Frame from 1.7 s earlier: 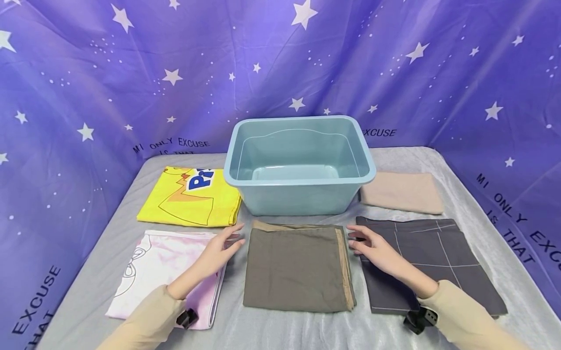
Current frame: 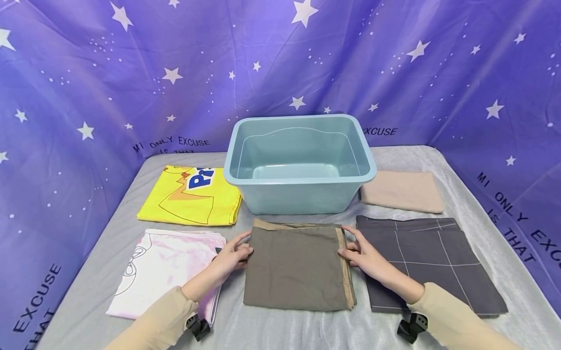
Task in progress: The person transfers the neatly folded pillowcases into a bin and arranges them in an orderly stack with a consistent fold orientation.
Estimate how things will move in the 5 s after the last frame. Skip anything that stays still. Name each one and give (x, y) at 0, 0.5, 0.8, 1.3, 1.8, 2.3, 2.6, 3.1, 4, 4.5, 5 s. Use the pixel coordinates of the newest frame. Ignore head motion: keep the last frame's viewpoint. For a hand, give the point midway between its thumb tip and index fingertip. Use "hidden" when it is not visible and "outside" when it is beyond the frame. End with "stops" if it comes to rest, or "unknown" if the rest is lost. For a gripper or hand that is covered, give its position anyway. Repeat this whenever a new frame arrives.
olive brown folded pillowcase: (298, 266) (298, 266) (298, 266) (298, 265) (299, 263) (300, 261) (301, 259) (303, 255) (305, 249) (306, 245) (307, 242)
left hand: (254, 242) (257, 243) (258, 244) (259, 243) (259, 241) (257, 238) (258, 237) (256, 234) (252, 228) (251, 225) (248, 221)
right hand: (346, 237) (342, 243) (341, 244) (340, 243) (342, 239) (344, 237) (346, 235) (349, 231) (353, 223) (357, 218) (360, 213)

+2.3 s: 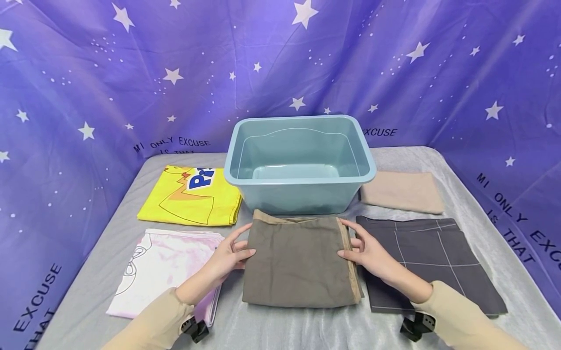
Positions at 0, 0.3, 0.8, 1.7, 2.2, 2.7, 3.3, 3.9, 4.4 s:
olive brown folded pillowcase: (300, 261) (301, 259) (303, 255) (304, 249) (306, 245) (307, 242) (308, 235) (309, 221) (309, 204)
left hand: (257, 238) (258, 237) (256, 234) (252, 228) (251, 224) (248, 221) (246, 213) (245, 196) (245, 179)
right hand: (344, 237) (346, 235) (349, 231) (353, 223) (356, 218) (360, 213) (362, 205) (366, 189) (365, 171)

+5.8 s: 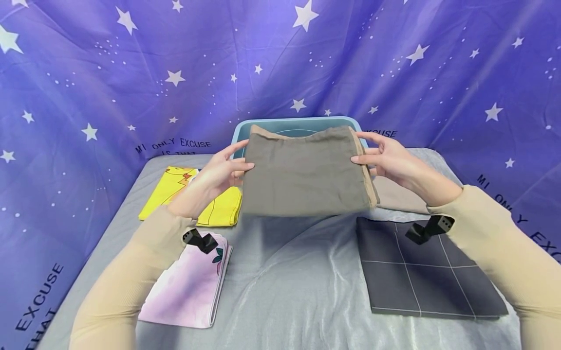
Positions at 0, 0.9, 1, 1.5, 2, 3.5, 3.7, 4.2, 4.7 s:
olive brown folded pillowcase: (308, 172) (308, 159) (308, 157) (306, 150) (306, 146) (304, 150) (303, 151) (301, 158) (296, 173)
left hand: (254, 151) (259, 138) (260, 137) (262, 131) (260, 130) (261, 136) stops
right hand: (358, 145) (355, 133) (355, 132) (352, 126) (350, 122) (346, 128) (346, 128) (348, 131) (347, 133)

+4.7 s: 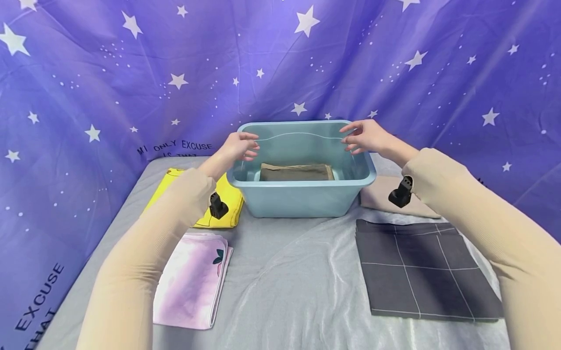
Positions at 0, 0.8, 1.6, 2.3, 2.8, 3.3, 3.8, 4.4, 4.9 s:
left hand: (260, 140) (269, 147) (277, 154) (292, 167) (302, 184) (313, 198) (326, 212) (339, 222) (350, 230)
right hand: (347, 136) (352, 143) (368, 148) (394, 157) (411, 170) (423, 184) (433, 201) (446, 215) (456, 222)

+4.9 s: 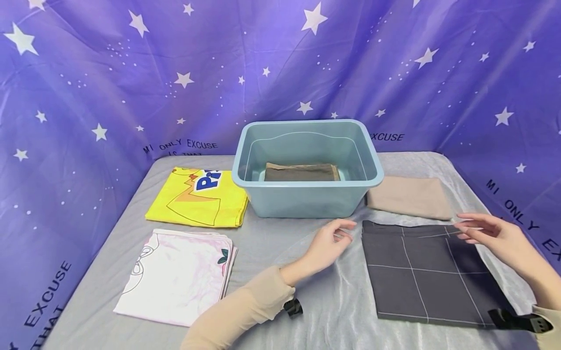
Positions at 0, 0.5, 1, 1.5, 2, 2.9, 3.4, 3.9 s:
left hand: (357, 232) (366, 243) (372, 249) (373, 251) (376, 253) (378, 254) (379, 256) (382, 260)
right hand: (467, 225) (476, 233) (481, 240) (481, 248) (478, 250) unknown

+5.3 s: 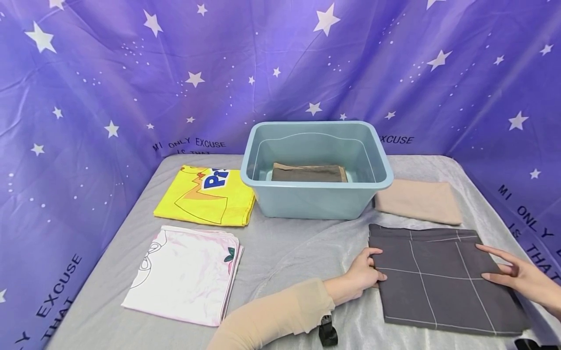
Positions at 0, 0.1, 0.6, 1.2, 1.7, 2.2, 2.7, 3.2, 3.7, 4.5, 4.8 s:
dark gray checked pillowcase: (441, 277) (441, 277) (445, 274) (448, 269) (451, 266) (453, 262) (453, 256) (450, 250) (446, 245) (430, 231) (423, 224)
left hand: (391, 267) (392, 266) (399, 262) (402, 255) (406, 250) (413, 243) (417, 236) (413, 229) (406, 223) (381, 211) (371, 206)
right hand: (485, 257) (486, 257) (491, 255) (495, 251) (497, 248) (500, 246) (499, 242) (500, 237) (500, 232) (487, 216) (482, 211)

